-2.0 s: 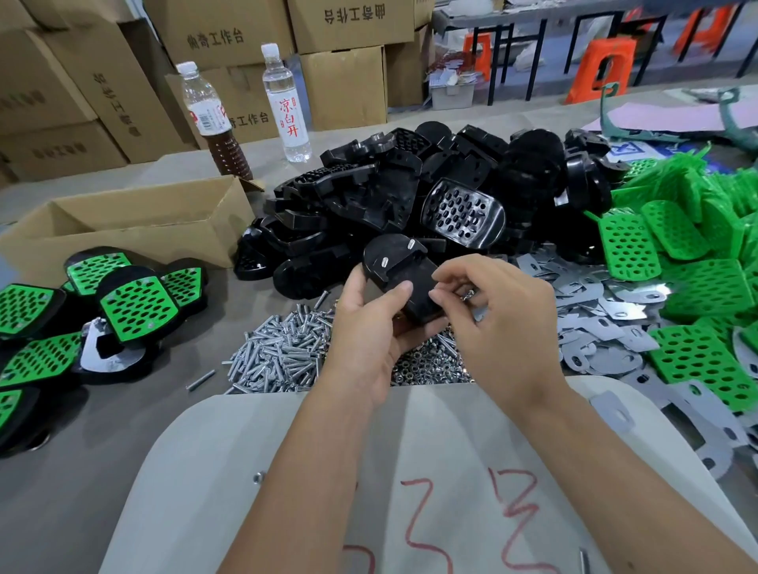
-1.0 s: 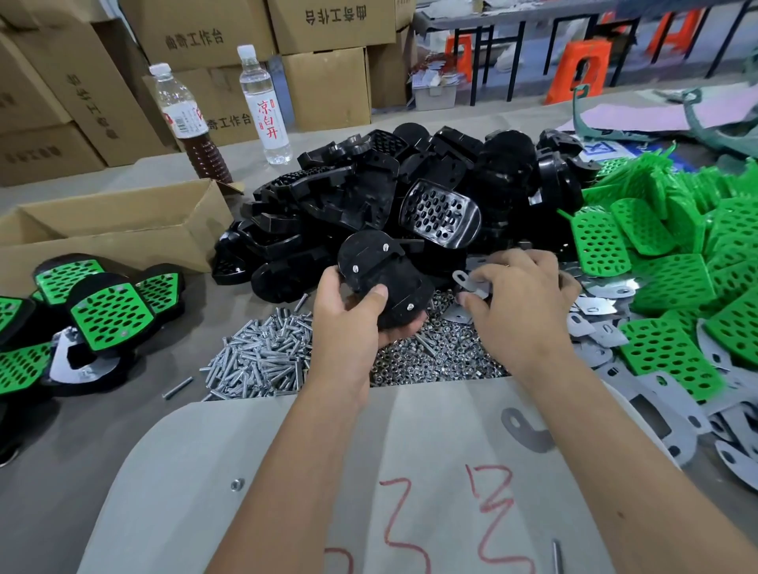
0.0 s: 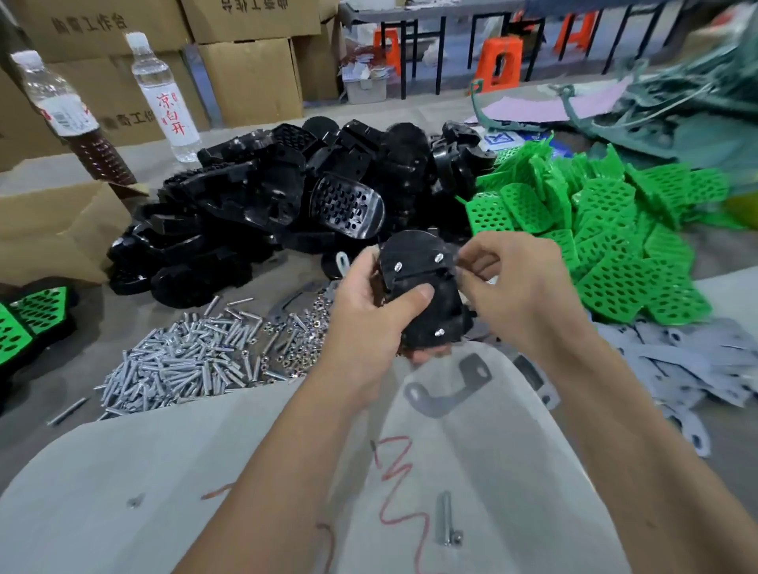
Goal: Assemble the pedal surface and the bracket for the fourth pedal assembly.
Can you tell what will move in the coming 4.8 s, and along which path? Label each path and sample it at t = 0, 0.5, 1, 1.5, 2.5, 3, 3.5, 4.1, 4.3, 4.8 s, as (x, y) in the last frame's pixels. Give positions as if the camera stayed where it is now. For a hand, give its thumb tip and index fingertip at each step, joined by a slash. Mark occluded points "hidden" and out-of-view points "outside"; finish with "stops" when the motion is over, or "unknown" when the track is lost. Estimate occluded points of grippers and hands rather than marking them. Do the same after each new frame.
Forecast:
black pedal with screws: (423, 288) (563, 301) (480, 288) (345, 288) (336, 287) (327, 287) (331, 286) (335, 282) stops
curved metal bracket: hidden (633, 365) (581, 248) (362, 289) (352, 288) (344, 286) (347, 277) (349, 272) stops
left hand: (426, 289)/(418, 265) (564, 304)/(549, 280) (480, 289)/(467, 265) (353, 290)/(334, 278) (340, 290)/(318, 283) (333, 287)/(309, 283) (345, 284)/(314, 280) (356, 288)/(321, 274) (334, 273)/(315, 274) (344, 299)/(325, 273)
right hand: (451, 271)/(454, 272) (633, 389)/(624, 337) (582, 206)/(588, 229) (350, 260)/(356, 268) (352, 273)/(370, 261) (346, 269)/(360, 287) (347, 281)/(356, 305) (352, 274)/(369, 303) (346, 272)/(362, 296) (343, 269)/(374, 297)

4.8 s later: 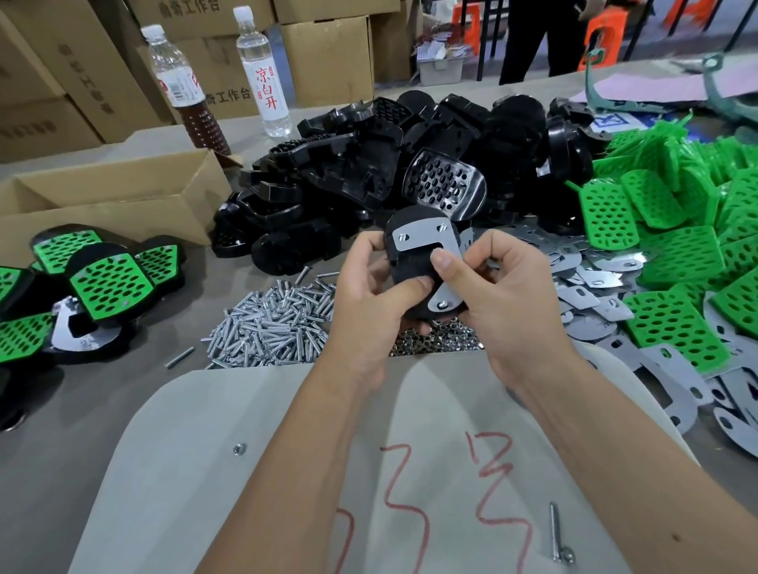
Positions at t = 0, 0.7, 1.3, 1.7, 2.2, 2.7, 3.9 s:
black pedal with screws: (426, 260) (432, 262) (425, 263) (426, 255) (431, 262) (430, 260) (540, 217)
curved metal bracket: (443, 251) (446, 255) (440, 257) (441, 248) (446, 252) (444, 248) (554, 217)
left hand: (430, 281)/(411, 252) (421, 248)/(424, 260) (417, 245)/(417, 256) (414, 238)/(424, 247) (424, 244)/(416, 252) (419, 245)/(417, 246) (488, 262)/(476, 250)
right hand: (436, 250)/(464, 282) (439, 263)/(444, 257) (439, 264)/(432, 257) (442, 258)/(435, 248) (449, 261)/(433, 246) (446, 257)/(439, 241) (559, 210)/(568, 205)

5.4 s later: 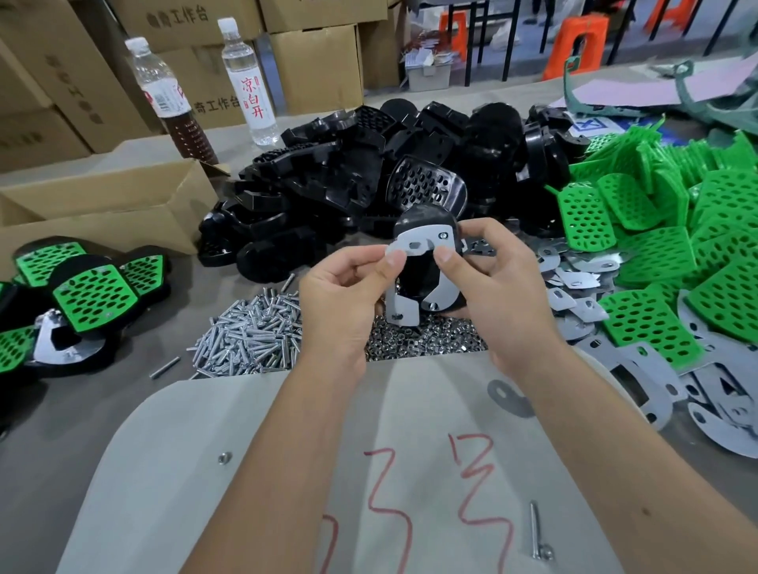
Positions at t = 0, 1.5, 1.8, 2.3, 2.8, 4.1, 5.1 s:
black pedal with screws: (429, 258) (436, 262) (431, 265) (433, 259) (432, 250) (410, 239) (369, 231)
curved metal bracket: (445, 272) (450, 263) (445, 264) (449, 260) (447, 247) (428, 242) (386, 231)
curved metal bracket: (400, 275) (416, 279) (411, 279) (416, 272) (414, 261) (393, 249) (358, 240)
left hand: (398, 257)/(392, 255) (410, 274)/(403, 265) (403, 269)/(398, 272) (409, 262)/(388, 266) (429, 295)/(415, 281) (410, 273)/(398, 263) (375, 260)/(361, 261)
right hand: (441, 243)/(445, 236) (447, 245)/(451, 244) (441, 246)/(447, 244) (445, 247)/(447, 243) (445, 236)/(441, 221) (433, 268)/(424, 269) (423, 302)/(419, 302)

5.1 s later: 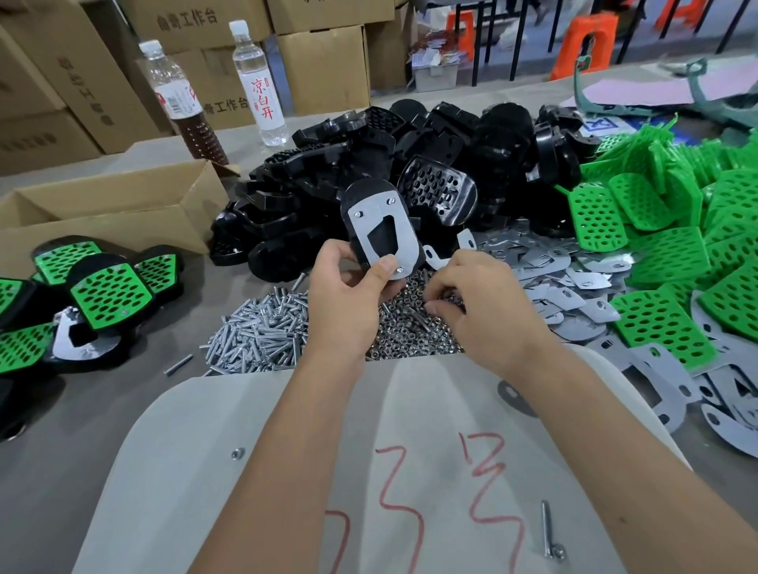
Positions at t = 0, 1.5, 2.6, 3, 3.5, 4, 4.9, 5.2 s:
black pedal with screws: (379, 231) (396, 231) (395, 245) (379, 239) (390, 244) (394, 242) (384, 252) (382, 249)
curved metal bracket: (397, 231) (415, 228) (411, 237) (396, 230) (408, 235) (411, 230) (401, 238) (401, 235)
curved metal bracket: (368, 240) (386, 239) (383, 249) (367, 244) (377, 248) (383, 246) (380, 263) (375, 255)
small steel nut: hidden (421, 270) (425, 271) (413, 259) (425, 265) (429, 263) (429, 255) (425, 257)
left hand: (385, 260)/(372, 261) (413, 262)/(387, 270) (411, 269)/(401, 262) (397, 260)/(391, 254) (410, 266)/(393, 270) (409, 252)/(403, 226) (382, 248)/(378, 238) (384, 245)/(375, 236)
right hand: (433, 302)/(429, 302) (420, 275)/(427, 273) (416, 283)/(428, 269) (429, 253)/(412, 259) (461, 236)/(473, 294) (431, 265)/(427, 261) (428, 265)/(437, 265) (427, 267)/(430, 262)

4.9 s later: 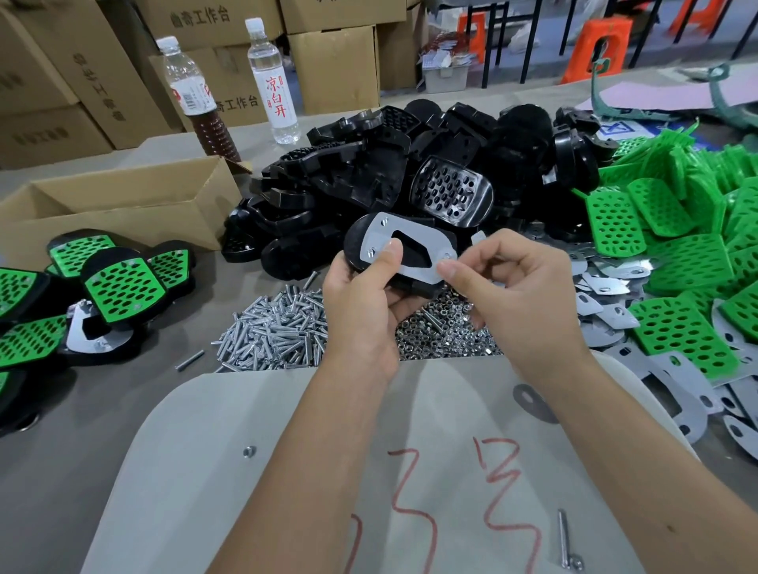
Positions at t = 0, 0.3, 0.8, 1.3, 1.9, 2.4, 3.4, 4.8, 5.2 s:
black pedal with screws: (399, 252) (397, 249) (393, 247) (390, 251) (412, 245) (414, 247) (397, 252) (450, 289) (453, 288)
curved metal bracket: (417, 238) (417, 235) (415, 234) (414, 237) (435, 231) (436, 233) (414, 238) (473, 313) (477, 311)
curved metal bracket: (394, 263) (390, 255) (391, 251) (387, 252) (415, 247) (417, 248) (394, 248) (447, 308) (454, 316)
left hand: (398, 248)/(393, 238) (399, 244)/(391, 236) (407, 242)/(388, 245) (401, 243)/(385, 246) (429, 247)/(408, 250) (438, 247)/(412, 256) (407, 233)/(390, 259) (445, 263)/(448, 277) (446, 286)/(452, 273)
right hand: (444, 266)/(454, 266) (443, 268)/(446, 263) (445, 260)/(451, 277) (441, 257)/(449, 284) (468, 248)/(481, 300) (472, 246)/(477, 290) (440, 271)/(453, 291) (451, 269)/(446, 251) (449, 269)/(450, 258)

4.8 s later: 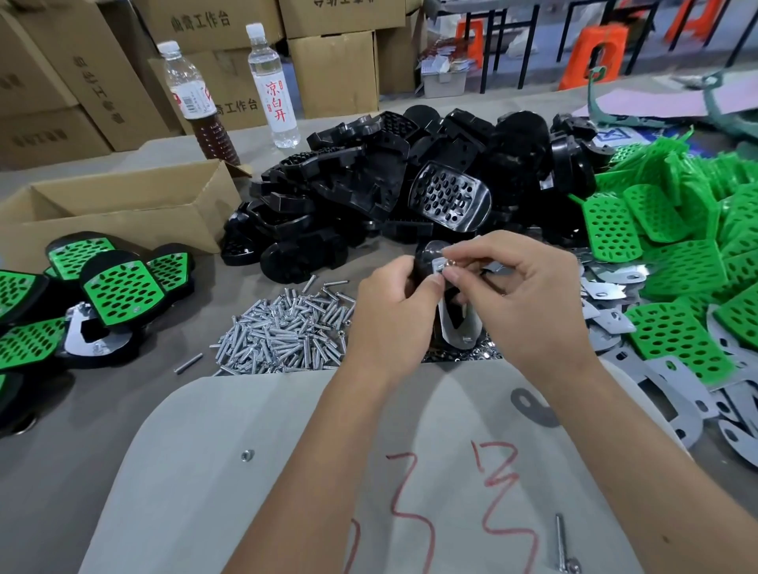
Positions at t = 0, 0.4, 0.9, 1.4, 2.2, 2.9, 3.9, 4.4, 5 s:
black pedal with screws: (448, 293) (451, 292) (452, 283) (450, 276) (441, 274) (435, 271) (429, 262) (430, 265) (436, 264)
curved metal bracket: (445, 312) (452, 320) (460, 313) (466, 316) (456, 309) hidden hidden hidden hidden
left hand: (443, 268)/(445, 281) (444, 290)/(450, 277) (449, 284)/(453, 270) (445, 283)/(450, 269) (441, 282)/(446, 272) (436, 283)/(442, 275) (433, 277)/(434, 276) (437, 278)/(434, 288) (443, 276)/(432, 290)
right hand: (449, 273)/(444, 256) (447, 274)/(448, 263) (454, 266)/(458, 259) (449, 255)/(451, 258) (453, 265)/(451, 268) (448, 253)/(457, 272) (447, 252)/(457, 286) (448, 252)/(457, 277) (454, 246)/(465, 274)

